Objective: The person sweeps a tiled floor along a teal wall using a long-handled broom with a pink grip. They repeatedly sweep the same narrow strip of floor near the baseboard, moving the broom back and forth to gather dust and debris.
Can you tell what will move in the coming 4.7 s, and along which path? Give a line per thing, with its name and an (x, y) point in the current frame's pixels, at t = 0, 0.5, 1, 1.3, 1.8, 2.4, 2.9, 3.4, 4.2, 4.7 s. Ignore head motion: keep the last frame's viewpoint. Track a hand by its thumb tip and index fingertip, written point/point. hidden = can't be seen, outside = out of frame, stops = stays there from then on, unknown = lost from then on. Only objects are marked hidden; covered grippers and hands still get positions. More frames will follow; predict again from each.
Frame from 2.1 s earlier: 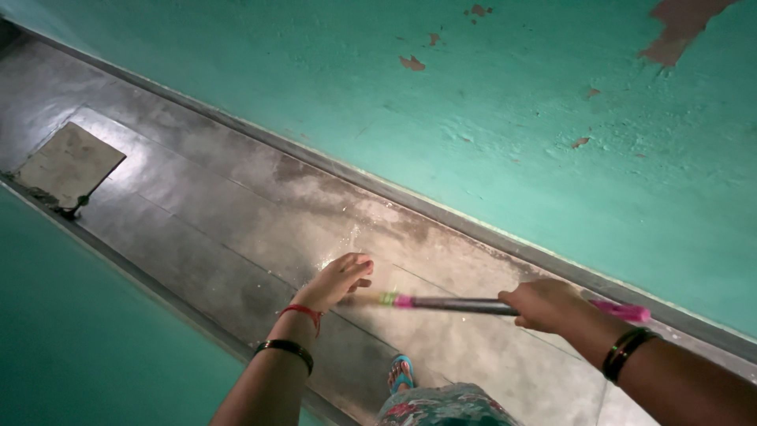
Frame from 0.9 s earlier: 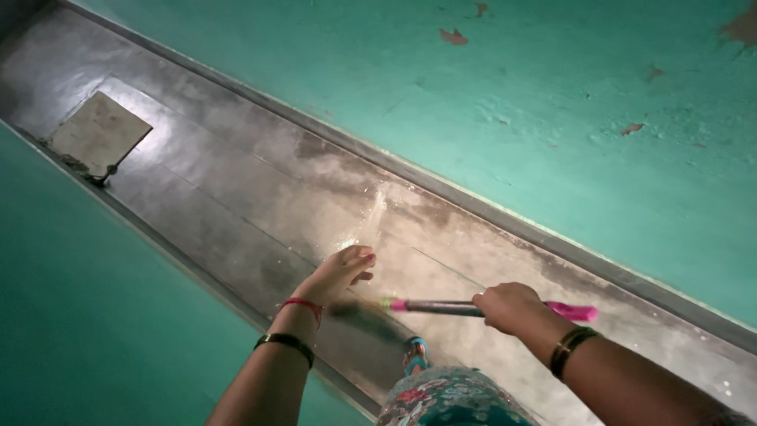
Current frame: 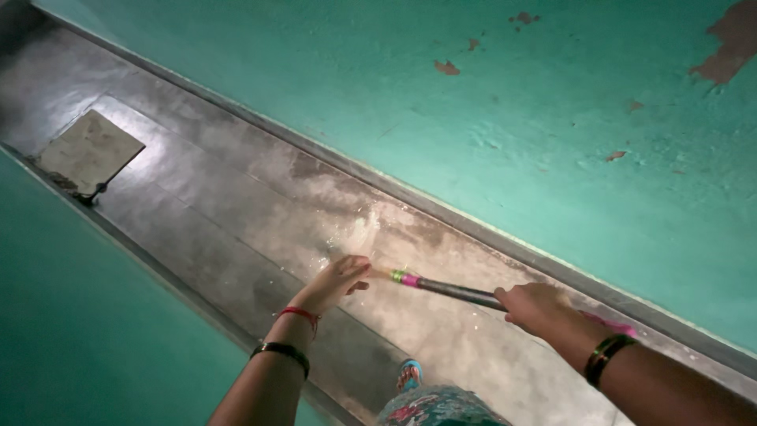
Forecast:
grass broom with pink grip: (466, 293) (494, 279) (500, 286) (453, 284) (503, 292) (409, 281) (471, 290) (481, 288) (480, 297) (453, 292)
left hand: (367, 267)/(369, 265) (376, 265)/(376, 261) (387, 268)/(385, 265) (397, 271)/(400, 270) (412, 260)/(414, 261) (359, 230)/(365, 235) (341, 239)/(346, 240) (353, 234)/(358, 238) (347, 232)/(351, 232) (369, 234)/(375, 236)
right hand: (509, 317)/(505, 303) (537, 303)/(533, 294) (534, 321)/(541, 314) (457, 288)/(456, 296) (484, 283)/(482, 286) (412, 319)/(423, 303) (497, 331)/(498, 321) (529, 335)/(525, 318) (524, 342)/(519, 327) (507, 330)/(495, 309)

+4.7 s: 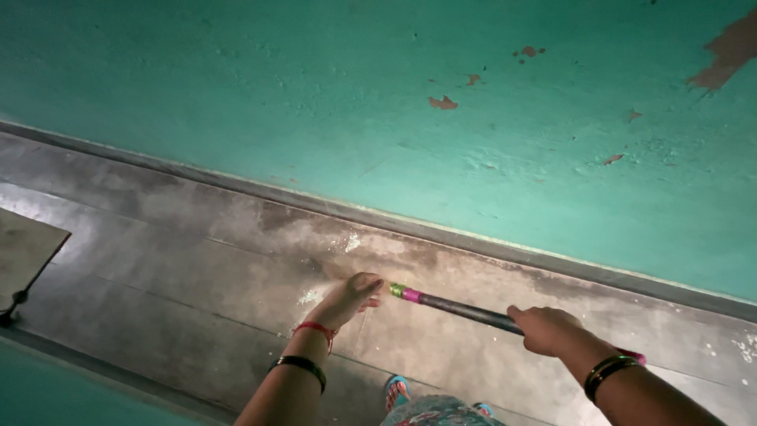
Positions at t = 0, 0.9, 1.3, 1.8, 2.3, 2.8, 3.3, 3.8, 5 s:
grass broom with pink grip: (471, 312) (456, 314) (453, 276) (455, 316) (446, 314) (446, 309) (419, 346) (433, 303) (447, 311)
left hand: (379, 281)/(379, 280) (366, 279)/(359, 276) (351, 288)/(348, 287) (359, 283)/(351, 279) (365, 280)/(357, 277) (365, 279)/(357, 275) (363, 280)/(355, 276) (353, 284)/(346, 282) (348, 282)/(341, 279)
right hand: (534, 335)/(514, 317) (504, 304)/(498, 293) (497, 287)/(495, 277) (497, 315)/(491, 303) (497, 313)/(492, 300) (488, 309)/(484, 303) (464, 341)/(456, 330) (473, 308)/(470, 296) (490, 308)/(487, 296)

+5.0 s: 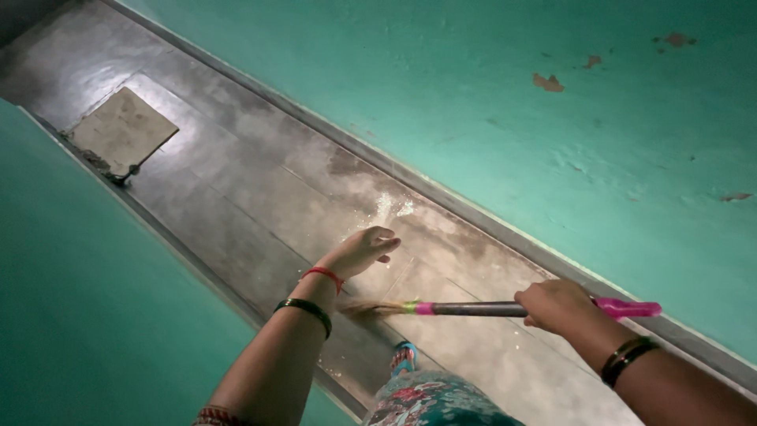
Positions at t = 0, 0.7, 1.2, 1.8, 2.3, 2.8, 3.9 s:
grass broom with pink grip: (483, 309) (524, 318) (581, 309) outside outside outside outside
left hand: (399, 242)/(392, 236) (420, 253)/(414, 249) (460, 267)/(455, 264) (612, 366)/(605, 350) (567, 346)/(567, 343) (538, 356)/(538, 354) (661, 424)/(646, 412)
right hand: (530, 325)/(532, 312) (581, 338)/(580, 324) (634, 349)/(634, 329) outside outside outside outside

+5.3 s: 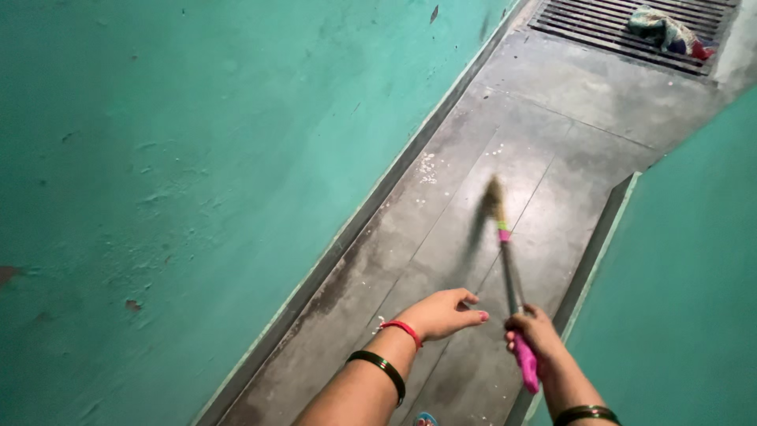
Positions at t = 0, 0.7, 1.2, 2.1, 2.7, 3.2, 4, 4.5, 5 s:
grass broom with pink grip: (512, 280) (521, 269) (457, 305) (556, 375) outside outside outside outside outside
left hand: (484, 319)/(472, 302) (478, 309)/(464, 292) (439, 333)/(427, 313) (369, 395)/(363, 359) outside/(322, 416) outside outside outside outside
right hand: (510, 321)/(521, 304) (527, 303)/(530, 288) (496, 343)/(484, 320) (580, 425)/(584, 412) outside outside outside outside outside

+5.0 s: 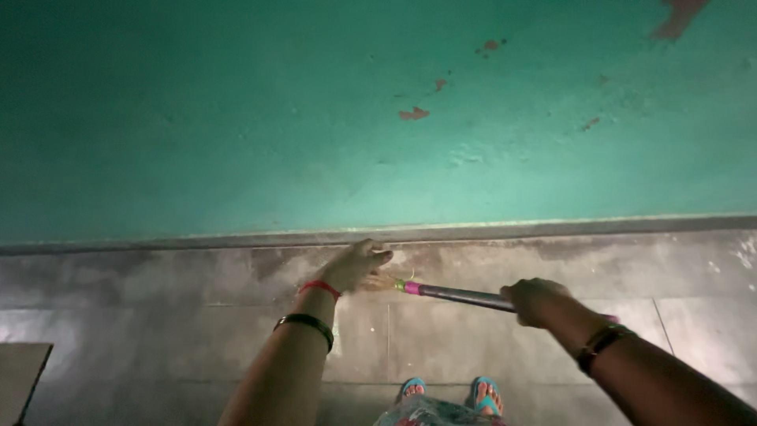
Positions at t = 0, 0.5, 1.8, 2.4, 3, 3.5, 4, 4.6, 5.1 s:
grass broom with pink grip: (468, 297) (461, 309) (450, 290) (461, 322) (439, 304) (437, 308) (434, 341) (415, 284) (425, 269)
left hand: (392, 254)/(385, 251) (378, 269)/(372, 268) (328, 300)/(325, 297) (351, 299)/(343, 295) (348, 304)/(340, 303) (346, 305)/(337, 304) (345, 301)/(335, 300) (360, 287)/(354, 289) (386, 257)/(398, 264)
right hand: (525, 312)/(507, 300) (515, 318)/(499, 310) (489, 276)/(484, 269) (502, 298)/(493, 288) (484, 290)/(476, 281) (474, 299)/(470, 290) (469, 319)/(462, 312) (440, 298)/(453, 305) (402, 261)/(397, 264)

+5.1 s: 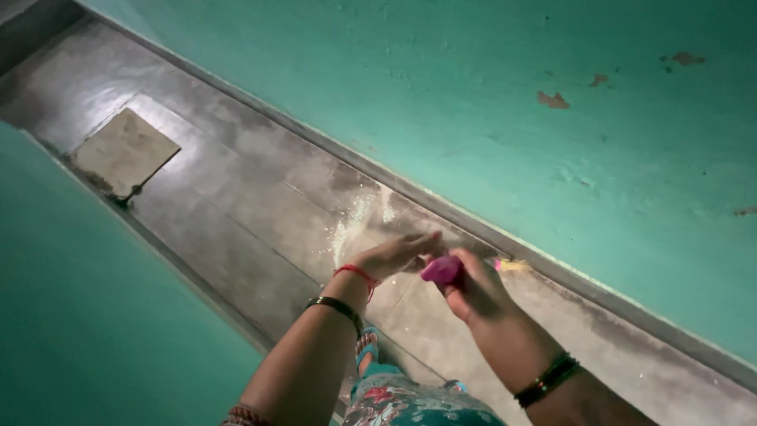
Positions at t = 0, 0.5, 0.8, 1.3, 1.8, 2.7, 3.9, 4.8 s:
grass broom with pink grip: (467, 267) (420, 266) (402, 274) (420, 267) (410, 261) (469, 279) (413, 310) (438, 304)
left hand: (436, 236)/(443, 248) (391, 240)/(391, 243) (367, 224)/(373, 228) (349, 237)/(352, 238) (350, 238)/(353, 237) (370, 244)/(372, 242) (365, 225)/(365, 226) (359, 224)/(360, 223)
right hand: (450, 247)/(443, 247) (413, 280)/(414, 287) (412, 316)/(416, 300) (440, 311)/(440, 296) (433, 304)/(430, 286) (498, 315)/(501, 310) (455, 348)/(457, 342) (484, 340)/(486, 335)

